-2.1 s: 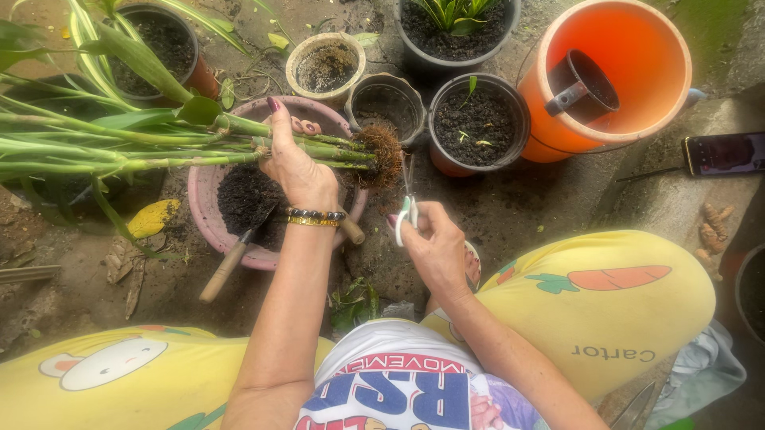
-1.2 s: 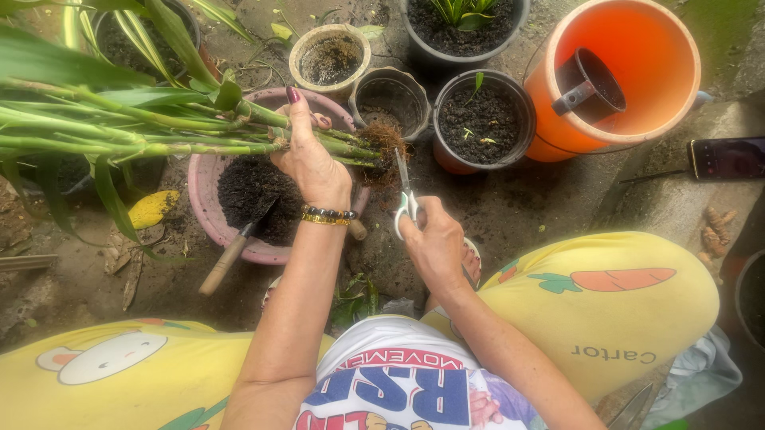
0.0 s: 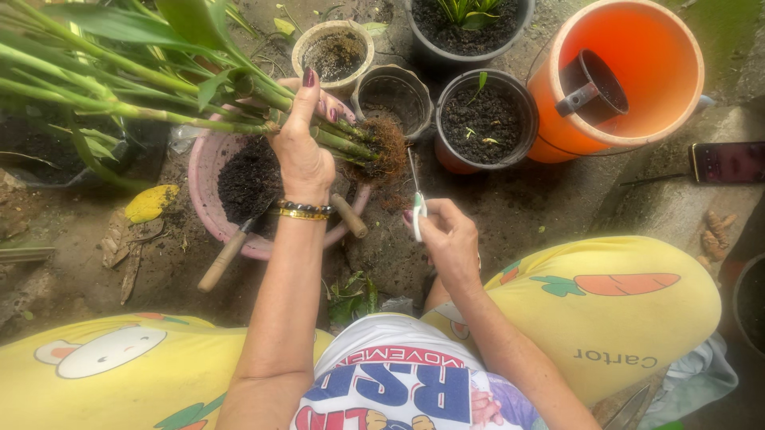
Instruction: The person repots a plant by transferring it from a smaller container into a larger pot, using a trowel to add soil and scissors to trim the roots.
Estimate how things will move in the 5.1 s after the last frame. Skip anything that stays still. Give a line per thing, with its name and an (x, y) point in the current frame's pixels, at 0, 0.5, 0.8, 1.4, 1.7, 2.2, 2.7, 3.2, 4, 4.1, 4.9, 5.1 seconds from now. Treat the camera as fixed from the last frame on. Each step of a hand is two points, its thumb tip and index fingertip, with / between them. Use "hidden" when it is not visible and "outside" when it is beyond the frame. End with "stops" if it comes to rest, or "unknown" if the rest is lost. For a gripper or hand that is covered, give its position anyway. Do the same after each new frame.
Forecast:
bunch of green lucky bamboo stalks with roots: (233, 105) (232, 95) (240, 90) (284, 81) (261, 83) (160, 133) (183, 143) (187, 142) (189, 117) (192, 111) (202, 92) (194, 89)
scissors with white and mint handles: (418, 197) (413, 195) (416, 200) (410, 202) (419, 201) (421, 195) (400, 194) (398, 194) (404, 192) (405, 188) (410, 190) (403, 194)
left hand: (309, 80)/(306, 90) (313, 80)/(311, 93) (322, 77)/(316, 87) (362, 87)/(353, 97) (340, 79)/(337, 93) (214, 92)/(227, 114) (236, 111)/(253, 125) (243, 113)/(258, 131) (259, 106)/(242, 108) (267, 104)/(240, 108) (281, 94)/(250, 91) (276, 93)/(241, 89)
right hand: (415, 215)/(415, 214) (407, 212)/(409, 206) (414, 224)/(427, 210) (409, 226)/(426, 214) (418, 217)/(421, 214) (415, 215)/(421, 202) (397, 217)/(406, 199) (397, 217)/(408, 204) (401, 217)/(410, 203) (401, 211)/(412, 197) (402, 202)/(401, 200) (395, 208)/(397, 210)

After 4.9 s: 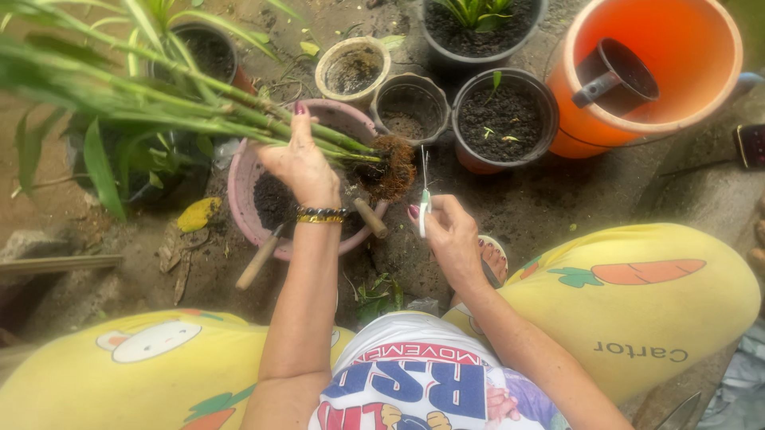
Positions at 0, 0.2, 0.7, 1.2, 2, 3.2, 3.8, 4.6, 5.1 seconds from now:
bunch of green lucky bamboo stalks with roots: (233, 115) (226, 113) (216, 164) (230, 147) (286, 120) (201, 128) (218, 144) (229, 139) (234, 137)
scissors with white and mint handles: (426, 195) (421, 199) (409, 208) (414, 204) (414, 222) (409, 205) (396, 207) (420, 212) (421, 203)
left hand: (302, 111)/(274, 111) (297, 111)/(267, 110) (270, 139)/(265, 145) (266, 136)/(259, 133) (325, 158)/(307, 136) (248, 109)/(256, 127) (252, 118)/(269, 141) (264, 113)/(277, 136) (267, 117)/(282, 137)
right hand: (417, 207)/(418, 205) (413, 213)/(417, 216) (401, 231)/(413, 219) (410, 218)/(416, 222) (409, 238)/(419, 241) (405, 226)/(411, 219) (393, 229)/(407, 215) (415, 228)/(413, 230) (415, 221)/(420, 218)

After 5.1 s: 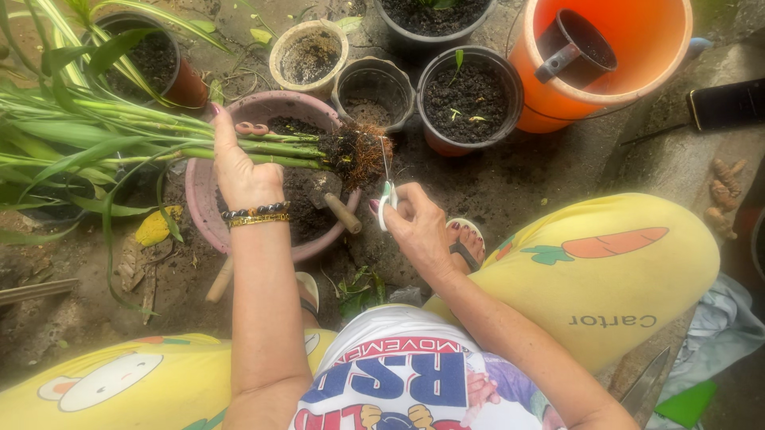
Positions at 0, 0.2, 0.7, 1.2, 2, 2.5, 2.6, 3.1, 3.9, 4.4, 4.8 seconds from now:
bunch of green lucky bamboo stalks with roots: (177, 134) (173, 132) (156, 131) (162, 125) (186, 116) (163, 130) (162, 130) (164, 134) (138, 145) stops
scissors with white and mint handles: (388, 186) (387, 185) (402, 185) (370, 207) (384, 198) (401, 189) (396, 191) (398, 190) (395, 192) (388, 203) (400, 193)
left hand: (212, 108)/(231, 129) (214, 106)/(227, 124) (192, 103)/(210, 127) (211, 102)/(226, 123) (238, 98)/(242, 116) (200, 106)/(214, 128) (197, 105)/(214, 126) (208, 101)/(220, 125) (173, 109)/(193, 136) stops
right hand: (383, 206)/(389, 202) (384, 204)/(386, 201) (396, 202)/(395, 196) (368, 232)/(371, 218) (382, 220)/(383, 205) (398, 205)/(395, 211) (393, 209)/(390, 208) (391, 204)/(387, 207) (396, 212)/(403, 199) (382, 223)/(387, 207) (435, 200)/(366, 208)

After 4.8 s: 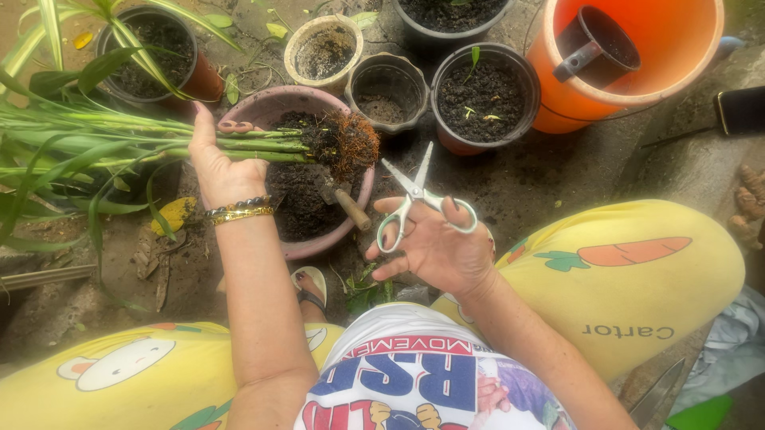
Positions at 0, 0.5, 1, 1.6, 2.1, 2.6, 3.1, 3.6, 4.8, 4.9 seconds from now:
bunch of green lucky bamboo stalks with roots: (158, 139) (150, 134) (150, 142) (164, 146) (144, 136) (140, 136) (141, 138) (124, 106) (224, 104) (227, 105)
scissors with white and mint handles: (417, 192) (415, 199) (412, 193) (394, 178) (413, 191) (403, 190) (398, 204) (419, 169) (378, 176) (377, 179)
left hand: (191, 103)/(212, 126) (182, 101)/(200, 128) (176, 106)/(199, 132) (193, 112)/(223, 136) (176, 108)/(203, 132) (164, 115)/(189, 133) (170, 141)/(196, 152) (166, 80)/(181, 101) (263, 129)/(239, 112) (267, 138)/(252, 115)
right hand: (453, 201)/(382, 206) (435, 218)/(397, 222) (398, 212)/(398, 204) (395, 206)/(399, 182) (414, 213)/(407, 201) (400, 213)/(399, 201) (403, 221)/(396, 219) (420, 176)/(406, 193) (380, 187)/(397, 188) (381, 191)/(397, 191)

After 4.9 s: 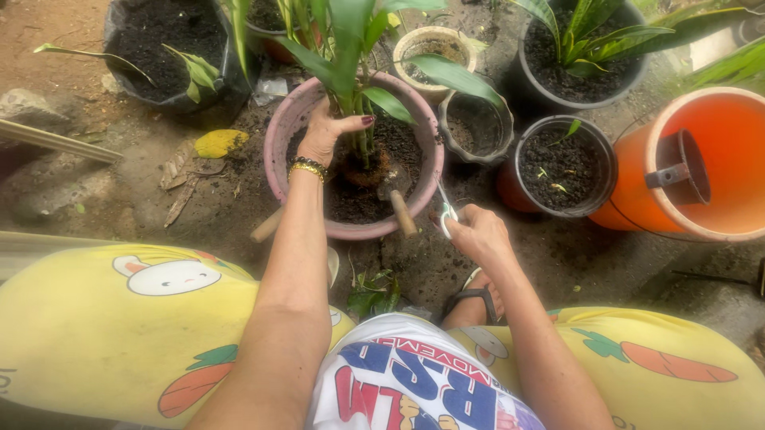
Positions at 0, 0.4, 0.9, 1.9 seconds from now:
bunch of green lucky bamboo stalks with roots: (347, 74) (348, 68) (249, 58) (319, 72)
scissors with white and mint handles: (446, 205) (441, 208) (467, 190) (475, 195)
left hand: (368, 121)/(359, 93) (378, 103)/(368, 103) (303, 46)/(306, 60) (375, 73)/(371, 80)
right hand: (447, 219)/(456, 224) (443, 229)/(450, 231) (459, 214)/(470, 204) (467, 217)/(478, 211)

